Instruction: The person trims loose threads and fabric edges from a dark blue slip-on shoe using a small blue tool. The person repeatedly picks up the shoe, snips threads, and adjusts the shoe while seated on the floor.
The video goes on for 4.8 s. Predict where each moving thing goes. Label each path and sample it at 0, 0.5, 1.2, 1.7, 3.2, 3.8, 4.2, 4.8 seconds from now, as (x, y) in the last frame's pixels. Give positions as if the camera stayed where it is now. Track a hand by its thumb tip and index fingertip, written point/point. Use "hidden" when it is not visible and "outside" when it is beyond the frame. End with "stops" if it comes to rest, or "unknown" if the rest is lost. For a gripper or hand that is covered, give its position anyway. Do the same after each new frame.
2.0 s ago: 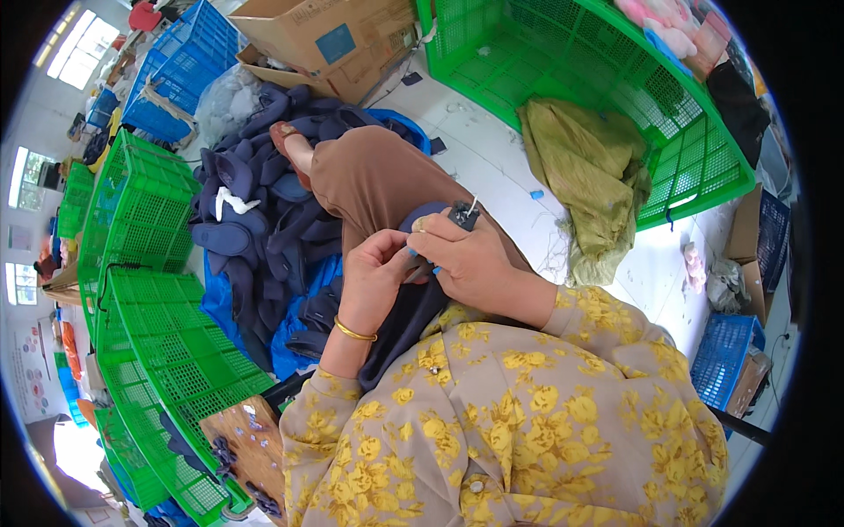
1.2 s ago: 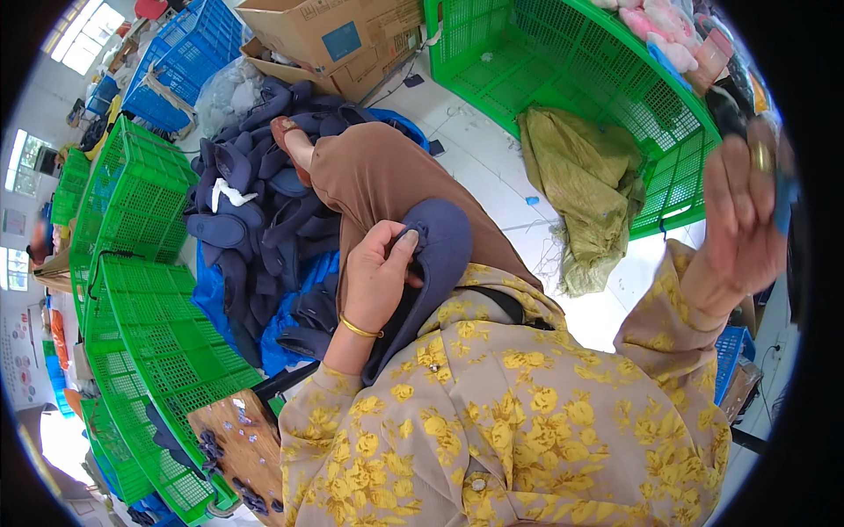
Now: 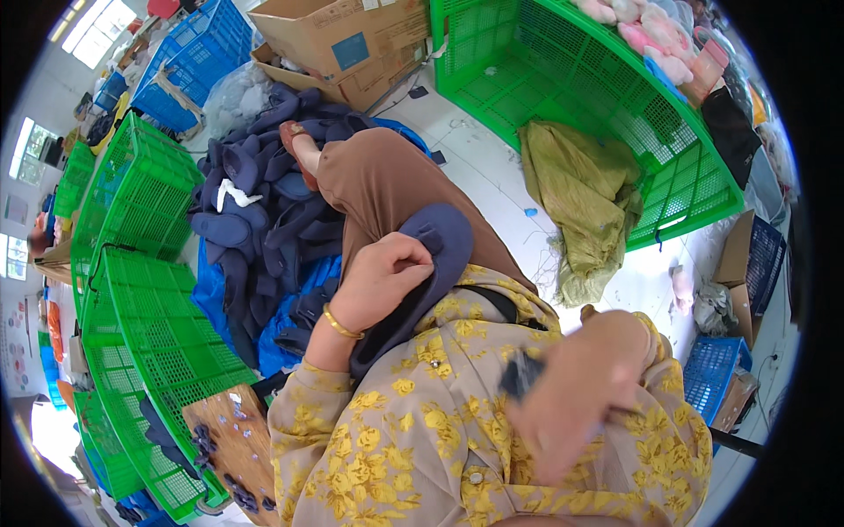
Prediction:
dark blue slip-on shoe with bow: (422, 283) (400, 296) (416, 283) (421, 280) (414, 287) (422, 277) (422, 278) (424, 271)
small black thread snips: (525, 378) (464, 216) (555, 200) (585, 182) (479, 231) (550, 191) (589, 189) (602, 174)
left hand: (428, 270)/(425, 269) (402, 268)/(406, 264) (387, 260)/(380, 262) (421, 252)/(389, 258) (411, 276)/(409, 280) (423, 265)/(417, 262) (412, 266)/(410, 262) (413, 254)/(421, 239)
right hand: (570, 447)/(533, 473) (444, 270)/(420, 256) (538, 194)/(538, 194) (566, 173)/(560, 173) (449, 285)/(439, 274) (536, 178)/(533, 180) (578, 175)/(571, 178) (588, 161)/(581, 161)

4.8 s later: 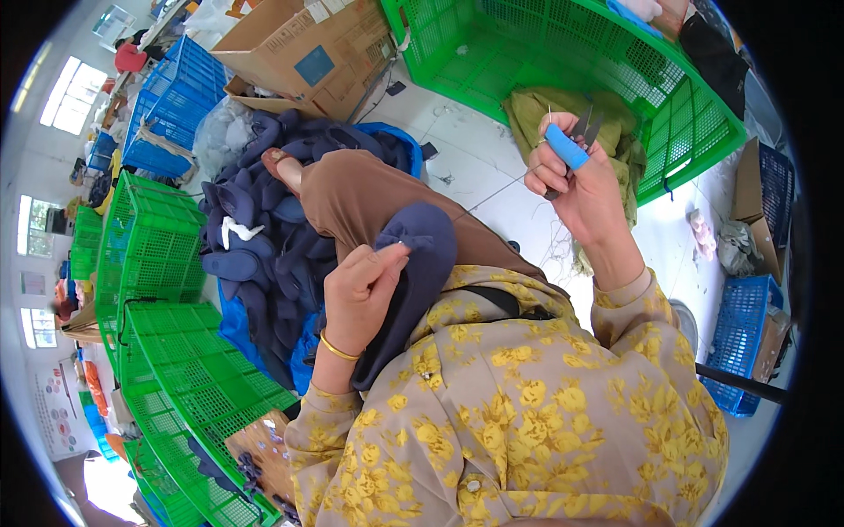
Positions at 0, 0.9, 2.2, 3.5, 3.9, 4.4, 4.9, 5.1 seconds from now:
dark blue slip-on shoe with bow: (411, 279) (406, 286) (405, 287) (389, 290) (357, 234) (363, 236) (361, 217) (355, 209)
small black thread snips: (576, 140) (565, 136) (477, 224) (442, 245) (387, 191) (389, 190) (411, 172) (395, 179)
left hand: (398, 264)/(402, 249) (396, 262)/(390, 245) (398, 246)/(393, 246) (372, 265)/(360, 239) (338, 232)/(305, 229) (336, 213)/(324, 215) (338, 218)/(339, 218) (342, 220)/(341, 219)
right hand: (557, 129)/(549, 130) (546, 118)/(537, 122) (449, 271)/(444, 252) (418, 265)/(406, 236) (363, 204)/(375, 197) (372, 210)/(373, 196) (382, 218)/(380, 204) (375, 209)/(374, 184)

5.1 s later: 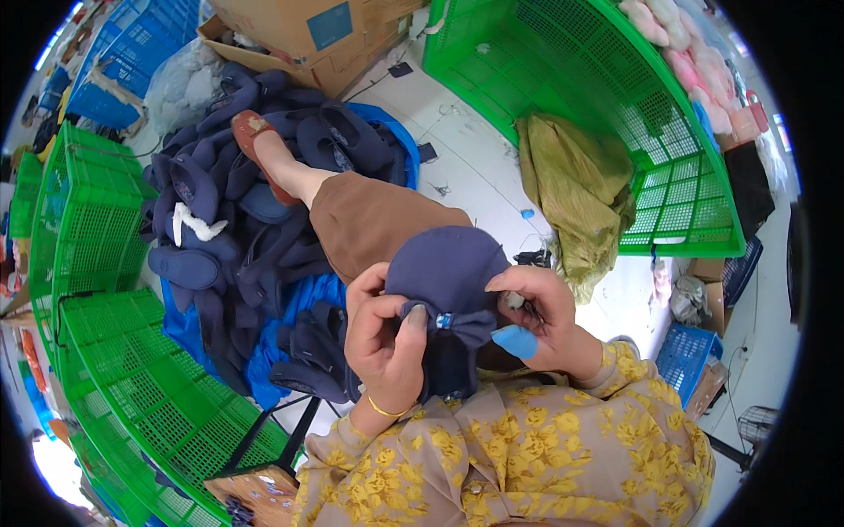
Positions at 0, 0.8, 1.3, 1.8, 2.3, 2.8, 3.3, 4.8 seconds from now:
dark blue slip-on shoe with bow: (446, 310) (425, 344) (432, 327) (403, 331) (402, 320) (391, 372) (397, 368) (165, 477)
small black thread snips: (520, 296) (549, 273) (490, 276) (487, 305) (452, 303) (396, 270) (360, 289) (433, 271)
left hand: (414, 311)/(413, 310) (365, 333)/(376, 321) (397, 296)/(383, 294) (380, 321)/(340, 308) (465, 397)/(450, 387) (451, 409)/(448, 409) (460, 417)/(444, 407) (192, 481)/(188, 489)
right hand: (484, 326)/(487, 291) (525, 280)/(531, 256) (456, 292)/(465, 283) (437, 352)/(457, 285) (440, 320)/(446, 306) (393, 325)/(362, 297) (380, 298)/(365, 288) (405, 285)/(406, 282)

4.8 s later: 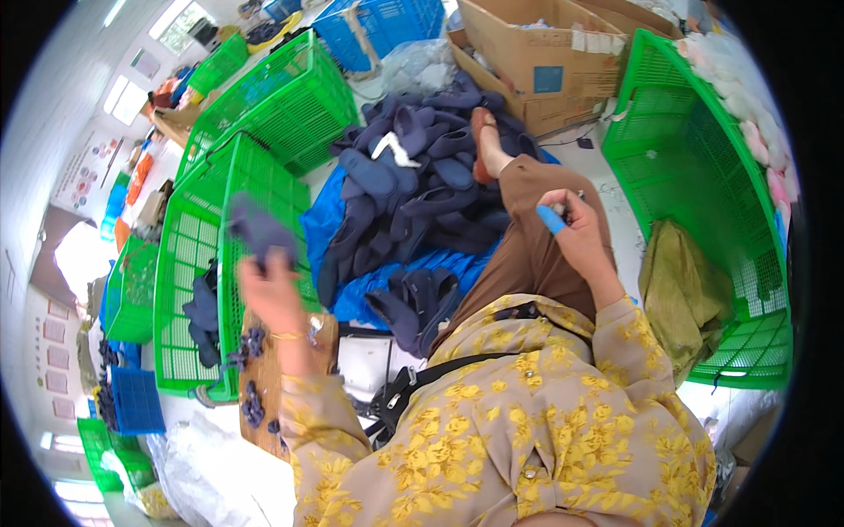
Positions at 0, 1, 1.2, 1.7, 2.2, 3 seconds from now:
small black thread snips: (559, 209) (609, 227) (613, 227) (687, 302) (622, 309) (724, 346)
plain dark blue slip-on shoe: (393, 316) (391, 315) (396, 278) (532, 279) (542, 278) (572, 297)
left hand: (280, 253)/(263, 261) (410, 326)/(399, 323) (402, 283)/(393, 291) (529, 277)/(526, 259) (491, 318)/(499, 310) (521, 306)/(525, 289)
right hand: (540, 211)/(541, 208) (594, 220)/(594, 217) (594, 219)/(596, 217) (670, 290)/(666, 288) (597, 304)/(602, 309) (717, 345)/(720, 338)

